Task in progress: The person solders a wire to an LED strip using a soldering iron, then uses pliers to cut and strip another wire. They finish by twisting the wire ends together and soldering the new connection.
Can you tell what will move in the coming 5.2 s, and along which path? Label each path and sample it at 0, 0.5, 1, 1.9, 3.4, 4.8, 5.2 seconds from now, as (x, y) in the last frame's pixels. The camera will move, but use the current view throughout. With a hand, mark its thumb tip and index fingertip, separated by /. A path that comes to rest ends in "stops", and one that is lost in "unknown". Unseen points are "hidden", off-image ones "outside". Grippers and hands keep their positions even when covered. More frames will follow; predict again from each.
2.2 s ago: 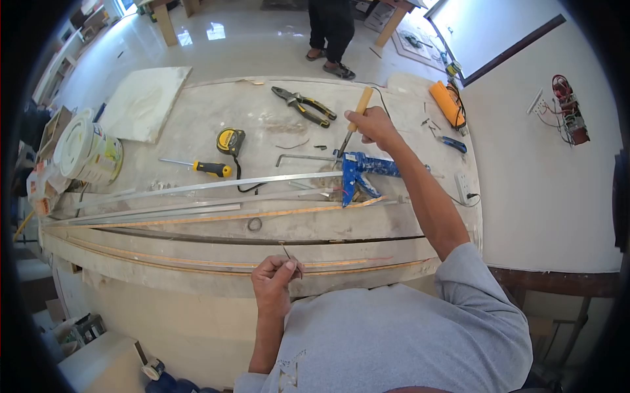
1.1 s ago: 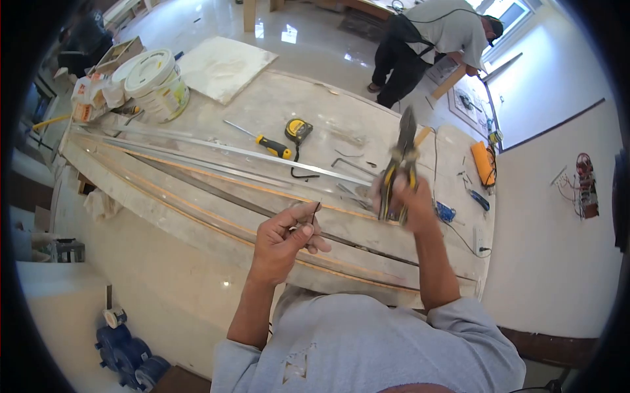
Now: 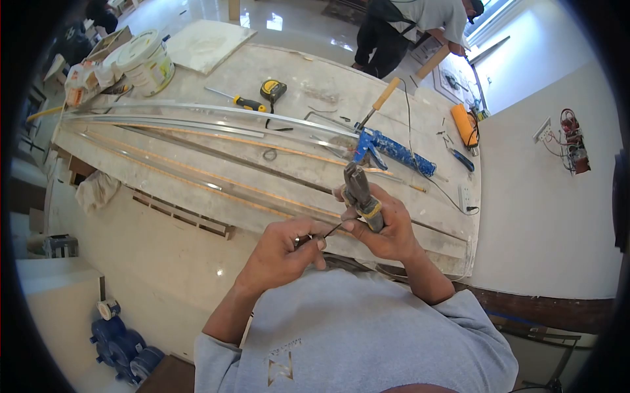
black and yellow pliers: (363, 198) (355, 200) (345, 190) (332, 187) (330, 216) (330, 205) (295, 186)
short black wire: (331, 231) (333, 229) (316, 220) (305, 211) (302, 204) (295, 187) (262, 165)
left hand: (319, 242)/(331, 232) (325, 232)/(327, 235) (310, 221)/(311, 216) (306, 212)/(306, 209) (300, 203)/(305, 204) (297, 187)/(296, 192) (274, 167)/(272, 174)
right hand: (347, 223)/(346, 204) (343, 222)/(344, 199) (328, 215)/(329, 195) (321, 205)/(320, 195) (321, 239)/(321, 225) (325, 213)/(329, 202) (309, 191)/(313, 180)

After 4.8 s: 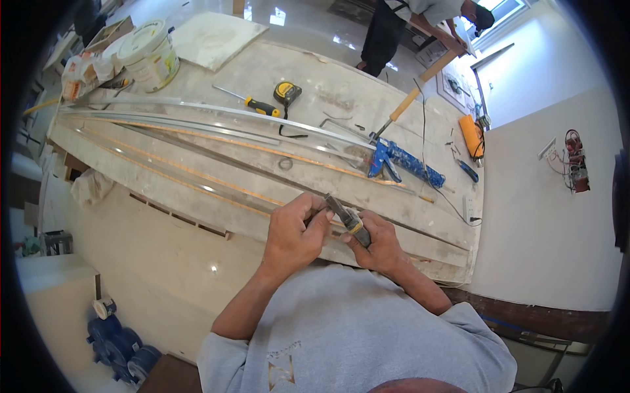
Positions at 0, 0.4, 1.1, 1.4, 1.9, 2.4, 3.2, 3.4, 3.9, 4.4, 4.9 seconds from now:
wooden-handled soldering iron: (395, 116) (395, 116) (395, 116) (395, 116) (395, 116) (395, 116) (395, 116) (395, 116) (395, 116) (412, 109) (459, 156)
black and yellow pliers: (349, 220) (315, 200) (329, 86) stops
short black wire: (324, 208) (292, 186) (286, 156) (304, 151) (371, 211) (408, 257) (405, 283) (401, 280) (371, 283) hidden hidden
left hand: (326, 208)/(325, 213) (305, 189)/(302, 196) (284, 153)/(288, 148) (300, 152)/(289, 140) (365, 212)/(355, 195) (398, 260)/(400, 255) (397, 286)/(399, 285) (393, 285)/(394, 283) (376, 282)/(375, 280) (538, 307)/(529, 302) (278, 165)/(274, 152)
right hand: (347, 231)/(352, 220) (334, 210)/(338, 199) (330, 94)/(342, 88) (325, 95)/(327, 81) (384, 209)/(387, 204) (421, 253)/(428, 255) (411, 278)/(412, 276) (410, 273)/(412, 271) (403, 128)/(403, 125) (417, 92)/(413, 94) (476, 158)/(468, 150)

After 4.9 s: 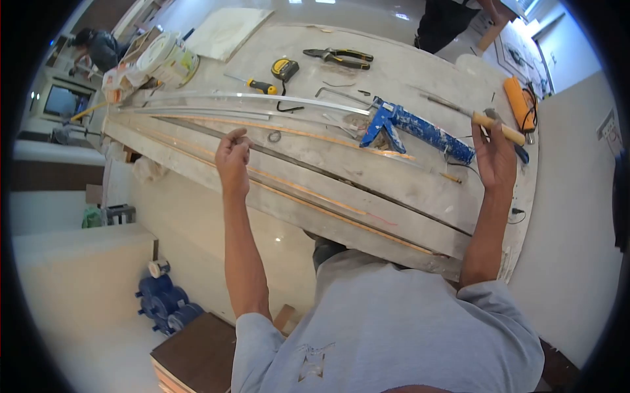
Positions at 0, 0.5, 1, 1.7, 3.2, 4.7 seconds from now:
wooden-handled soldering iron: (476, 118) (483, 177) (468, 187) (446, 194) (410, 219) (409, 220)
small coil of solder wire: (275, 137) (269, 139) (340, 252) (380, 260) (385, 240) (385, 242)
left hand: (248, 140)/(247, 128) (274, 136)/(264, 134) (339, 251)/(338, 235) (379, 242)/(388, 247) (379, 231)/(389, 233) (379, 229)/(388, 234)
right hand: (500, 120)/(490, 110) (505, 183)/(500, 174) (488, 189)/(484, 181) (465, 189)/(456, 180) (420, 228)/(422, 209) (419, 230)/(419, 213)

